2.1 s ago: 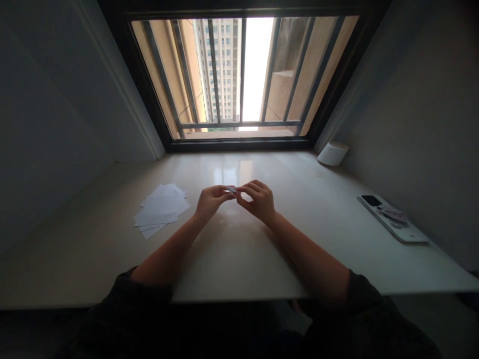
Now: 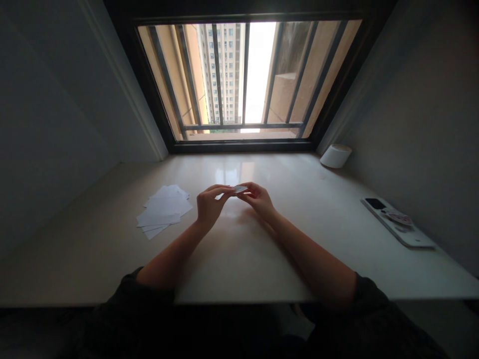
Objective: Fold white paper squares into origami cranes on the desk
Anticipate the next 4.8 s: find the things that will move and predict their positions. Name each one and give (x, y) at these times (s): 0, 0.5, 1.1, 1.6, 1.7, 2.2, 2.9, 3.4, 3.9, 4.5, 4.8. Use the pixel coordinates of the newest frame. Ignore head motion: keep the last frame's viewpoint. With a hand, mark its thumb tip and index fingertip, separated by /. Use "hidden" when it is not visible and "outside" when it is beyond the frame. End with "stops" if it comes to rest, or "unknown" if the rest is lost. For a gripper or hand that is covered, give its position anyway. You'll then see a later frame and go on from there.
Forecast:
left hand: (235, 193)/(236, 190) (235, 194)/(237, 193) (236, 194)/(236, 193) (236, 193)/(231, 186) (236, 193)/(231, 183) (232, 191)/(229, 184) (234, 193)/(235, 191) (234, 190)/(239, 194) (241, 199)/(242, 200) stops
right hand: (239, 195)/(238, 188) (239, 196)/(238, 190) (240, 194)/(239, 190) (240, 195)/(239, 192) (240, 194)/(238, 192) (240, 192)/(237, 190) (238, 199)/(233, 192) (240, 192)/(240, 193) (244, 186)/(242, 188) stops

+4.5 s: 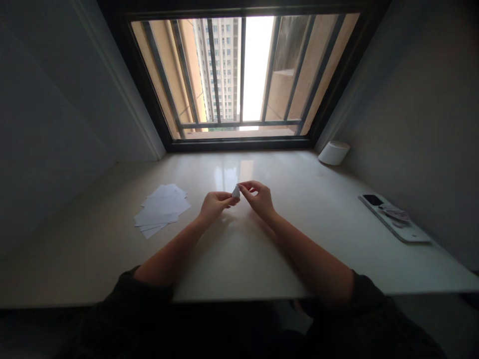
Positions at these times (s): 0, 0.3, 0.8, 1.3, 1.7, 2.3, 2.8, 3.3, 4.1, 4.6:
white folded paper crane: (236, 192) (235, 191) (234, 191) (233, 188) (233, 191) (232, 186) (230, 185) stops
left hand: (239, 198)/(239, 198) (238, 197)/(238, 197) (238, 196)/(237, 196) (235, 193)/(236, 194) (236, 196)/(237, 196) (233, 191)/(235, 191) (233, 190)/(234, 190) (233, 189)/(234, 191) stops

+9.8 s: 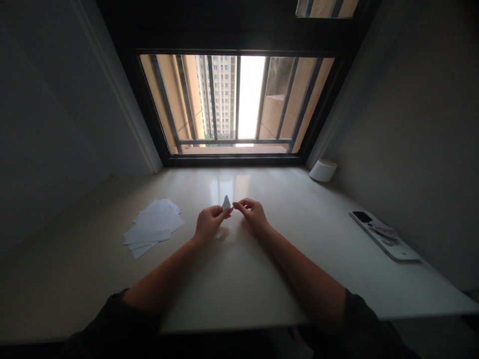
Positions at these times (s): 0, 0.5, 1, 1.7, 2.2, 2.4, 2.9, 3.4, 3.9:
left hand: (231, 211)/(229, 216) (231, 212)/(231, 215) (225, 205)/(226, 204) (223, 204)/(224, 204) (227, 208)/(228, 205) (227, 208)/(228, 206) (226, 206)/(225, 206) stops
right hand: (235, 204)/(235, 208) (232, 206)/(230, 205) (229, 213)/(229, 216) stops

